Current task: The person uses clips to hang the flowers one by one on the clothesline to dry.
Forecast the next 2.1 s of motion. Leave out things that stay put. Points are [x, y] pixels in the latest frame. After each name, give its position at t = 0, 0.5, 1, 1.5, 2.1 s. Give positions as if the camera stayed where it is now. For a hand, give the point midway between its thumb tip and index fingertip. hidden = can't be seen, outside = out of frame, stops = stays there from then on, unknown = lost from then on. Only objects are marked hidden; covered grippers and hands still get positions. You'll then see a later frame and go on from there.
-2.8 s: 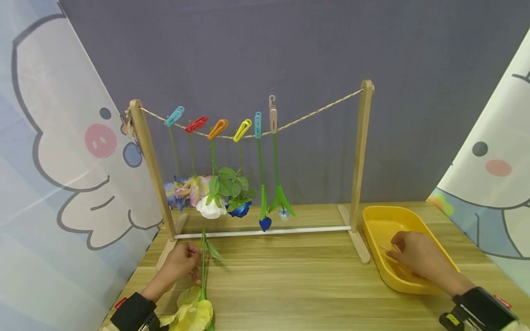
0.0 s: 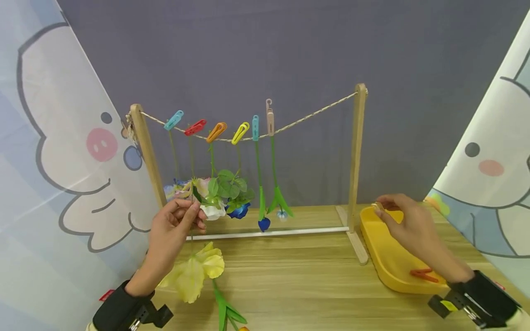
yellow artificial flower: [195, 265] [225, 256] [263, 239] [275, 228] [292, 214]
beige clothespin with hook: [378, 208] [361, 185] [338, 153] [316, 119] [288, 106]
left hand: [192, 211] [226, 204] [268, 189] [285, 174] [293, 152]
right hand: [383, 211] [365, 183] [341, 146] [316, 109] [287, 95]

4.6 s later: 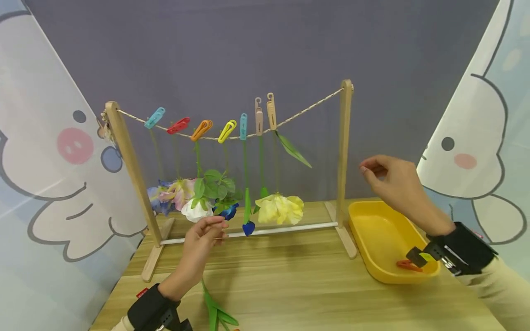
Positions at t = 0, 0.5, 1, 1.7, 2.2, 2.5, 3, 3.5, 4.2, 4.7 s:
orange tulip with green stem: [212, 308] [212, 308] [212, 308] [212, 308] [212, 308] [202, 307] [186, 311] [190, 311] [221, 298] [253, 271]
red clothespin: [409, 266] [409, 266] [409, 266] [394, 254] [384, 246] [383, 246] [380, 244] [378, 243] [376, 210] [351, 183]

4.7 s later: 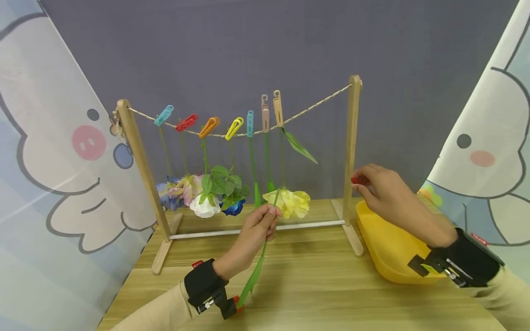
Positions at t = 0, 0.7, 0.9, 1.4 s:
orange tulip with green stem: [258, 267] [301, 220] [307, 206] [309, 191]
red clothespin: [358, 181] [332, 144] [325, 126] [304, 97]
left hand: [278, 215] [310, 168] [314, 156] [309, 137]
right hand: [357, 186] [331, 138] [325, 117] [303, 81]

